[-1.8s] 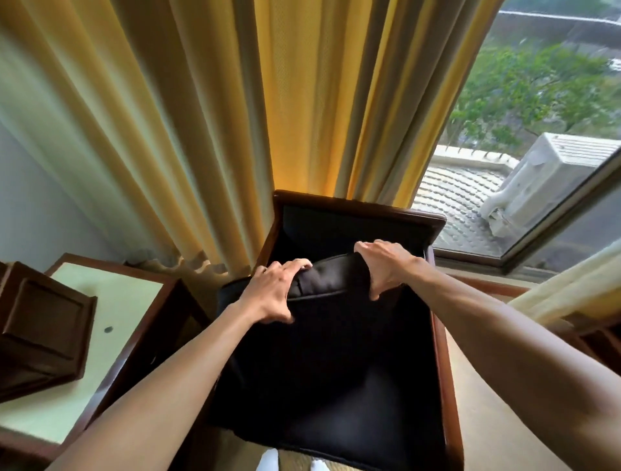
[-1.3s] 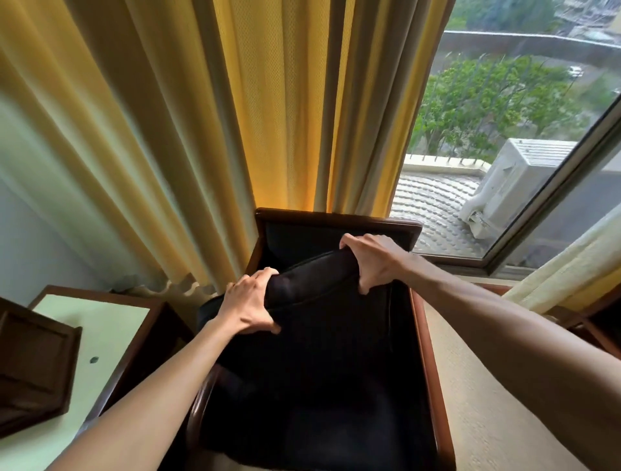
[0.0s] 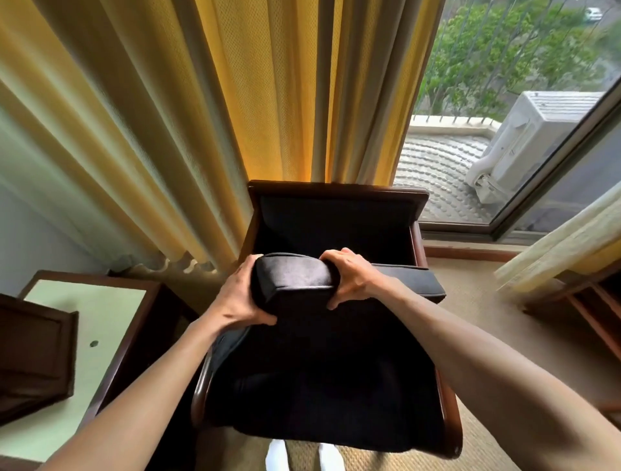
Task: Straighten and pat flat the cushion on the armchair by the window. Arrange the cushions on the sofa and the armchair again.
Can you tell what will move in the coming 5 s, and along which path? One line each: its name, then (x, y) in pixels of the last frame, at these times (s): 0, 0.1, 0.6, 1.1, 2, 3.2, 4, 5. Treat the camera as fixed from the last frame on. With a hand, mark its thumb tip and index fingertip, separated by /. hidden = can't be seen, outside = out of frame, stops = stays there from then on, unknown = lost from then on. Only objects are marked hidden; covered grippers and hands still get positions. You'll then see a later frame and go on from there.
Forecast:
black armchair back cushion: (315, 311) (312, 315) (314, 298) (327, 282) (332, 260) (332, 228) (333, 223) hidden
left hand: (279, 321)/(265, 259) (270, 321)/(252, 263) (286, 284)/(270, 240) (287, 268)/(284, 232) (291, 269)/(297, 232) (298, 240)/(306, 198) (294, 231)/(296, 204) unknown
right hand: (325, 308)/(319, 265) (316, 311)/(311, 262) (362, 303)/(354, 263) (376, 297)/(375, 263) (364, 273)/(357, 238) (366, 251)/(365, 210) (365, 242)/(362, 201) outside

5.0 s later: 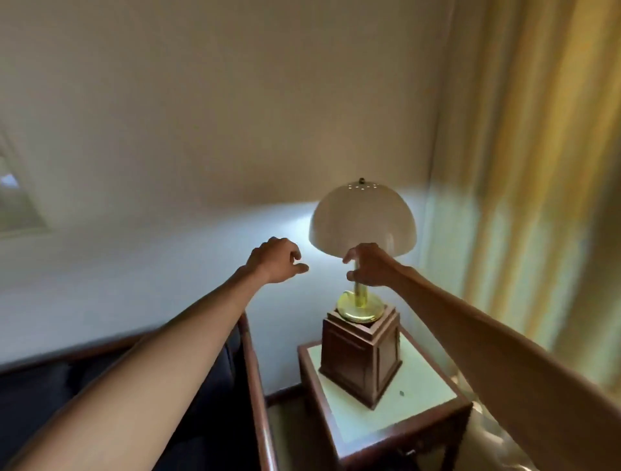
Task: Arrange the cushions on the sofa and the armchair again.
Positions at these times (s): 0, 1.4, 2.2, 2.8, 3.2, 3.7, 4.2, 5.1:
dark navy sofa back cushion: (199, 364) (159, 379) (172, 379) (167, 382) (185, 377) stops
dark navy sofa back cushion: (29, 403) (29, 403) (29, 403) (29, 403) (29, 403) (29, 403) outside outside
left hand: (310, 266)/(300, 259) (112, 387)/(124, 349) (119, 388)/(131, 353) (116, 383)/(129, 347) (41, 392)/(60, 353) outside outside outside
right hand: (348, 276)/(345, 263) (179, 371)/(177, 336) (189, 369)/(187, 336) (184, 369)/(183, 332) (63, 377)/(77, 344) outside/(10, 372) (7, 412)/(23, 375) outside

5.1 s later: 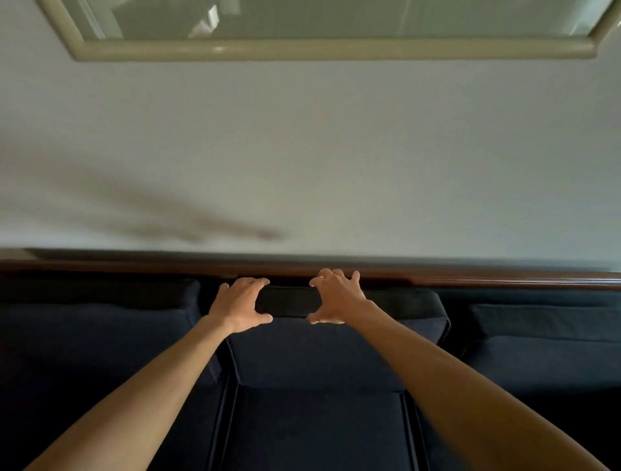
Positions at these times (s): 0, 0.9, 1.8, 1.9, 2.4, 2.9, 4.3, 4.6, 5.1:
dark navy sofa back cushion: (102, 330) (137, 331) (120, 332) (117, 332) (107, 340) (107, 340) hidden hidden hidden
left hand: (273, 314)/(268, 276) (34, 334)/(61, 276) (35, 335)/(60, 280) (35, 334)/(59, 276) (8, 325)/(20, 274) outside unknown
right hand: (308, 319)/(313, 283) (140, 340)/(160, 285) (148, 338)/(158, 280) (149, 337)/(158, 278) (77, 328)/(99, 282) outside unknown

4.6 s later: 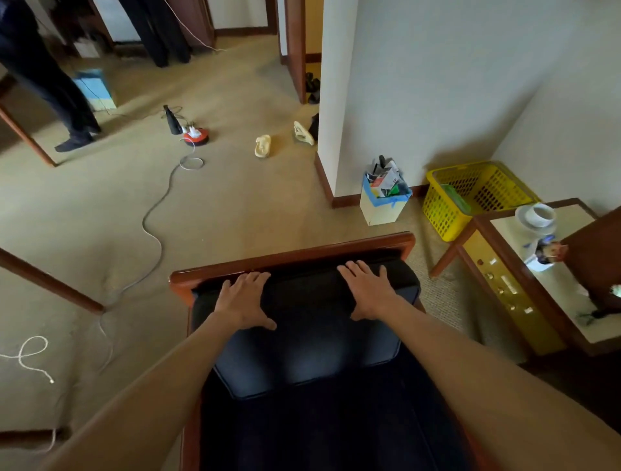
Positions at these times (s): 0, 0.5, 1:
left hand: (278, 329)/(267, 272) (281, 355)/(278, 299) (275, 343)/(269, 280)
right hand: (353, 319)/(342, 264) (366, 339)/(350, 287) (360, 324)/(346, 272)

